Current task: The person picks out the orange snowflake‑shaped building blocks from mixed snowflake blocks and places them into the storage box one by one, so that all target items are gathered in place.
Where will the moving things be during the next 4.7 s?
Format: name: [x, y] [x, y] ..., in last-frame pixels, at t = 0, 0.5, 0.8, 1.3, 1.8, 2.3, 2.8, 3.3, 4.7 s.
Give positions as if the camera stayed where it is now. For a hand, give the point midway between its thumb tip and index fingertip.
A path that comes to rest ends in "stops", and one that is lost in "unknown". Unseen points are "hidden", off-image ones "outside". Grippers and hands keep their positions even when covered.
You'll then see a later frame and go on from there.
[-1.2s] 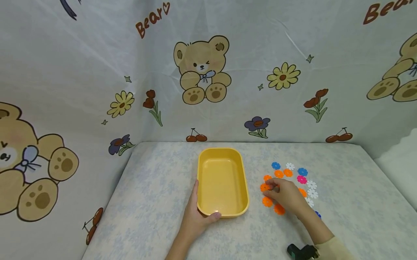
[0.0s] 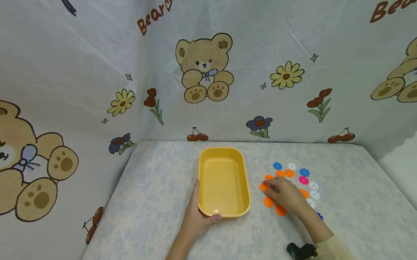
orange snowflake block: [265, 187] [265, 188] [265, 189] [262, 175] [236, 166] [218, 169] [210, 171] [209, 170] [207, 170]
right hand: [266, 189] [267, 190] [267, 192] [264, 177] [237, 168] [219, 171] [212, 174] [213, 174] [271, 173]

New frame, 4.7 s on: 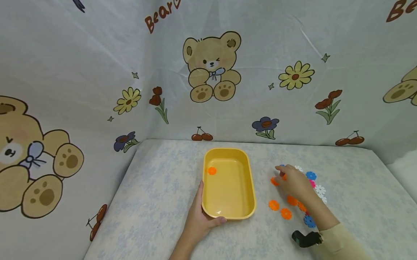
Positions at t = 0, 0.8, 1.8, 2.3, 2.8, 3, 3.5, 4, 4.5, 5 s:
orange snowflake block: [274, 181] [275, 182] [272, 176] [247, 167] [218, 174] [212, 178] [211, 181] [212, 177] stops
right hand: [277, 175] [277, 184] [274, 177] [248, 170] [221, 177] [214, 180] [214, 184] [215, 180] [231, 168] [272, 188]

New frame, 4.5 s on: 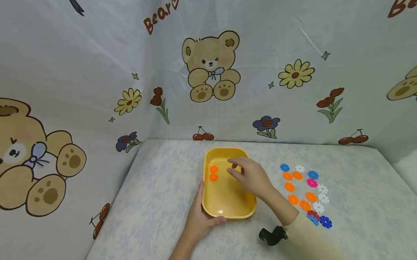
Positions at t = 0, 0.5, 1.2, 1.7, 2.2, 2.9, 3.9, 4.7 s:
orange snowflake block: [274, 204] [274, 204] [275, 205] [274, 207] [274, 207] [270, 188] [221, 180] [212, 185]
right hand: [231, 168] [273, 187] [276, 211] [276, 210] [275, 210] [273, 192] [224, 184] [216, 190]

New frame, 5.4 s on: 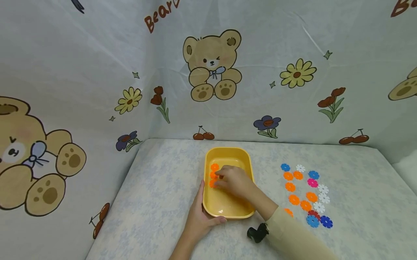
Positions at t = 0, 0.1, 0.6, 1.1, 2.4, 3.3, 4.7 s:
orange snowflake block: [290, 186] [290, 186] [290, 186] [290, 186] [275, 180] [220, 185] [213, 192]
right hand: [217, 182] [220, 180] [268, 175] [293, 188] [277, 182] [222, 189] [215, 193]

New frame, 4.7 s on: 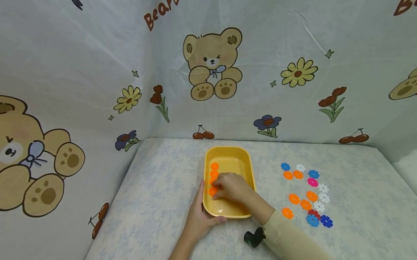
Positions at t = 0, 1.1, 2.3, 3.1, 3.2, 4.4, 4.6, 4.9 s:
orange snowflake block: [294, 199] [294, 199] [291, 193] [229, 186] [226, 189] [214, 206] stops
right hand: [215, 193] [294, 194] [292, 195] [231, 190] [227, 192] [222, 198] [240, 185] [279, 173]

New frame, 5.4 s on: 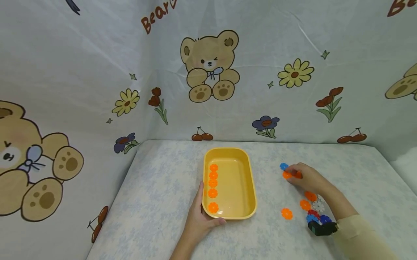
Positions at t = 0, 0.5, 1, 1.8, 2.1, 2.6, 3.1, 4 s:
orange snowflake block: [287, 176] [288, 176] [287, 173] [251, 155] [238, 154] [229, 162] [228, 165] [228, 167]
right hand: [290, 177] [290, 178] [288, 171] [253, 154] [240, 154] [231, 161] [229, 165] [229, 160]

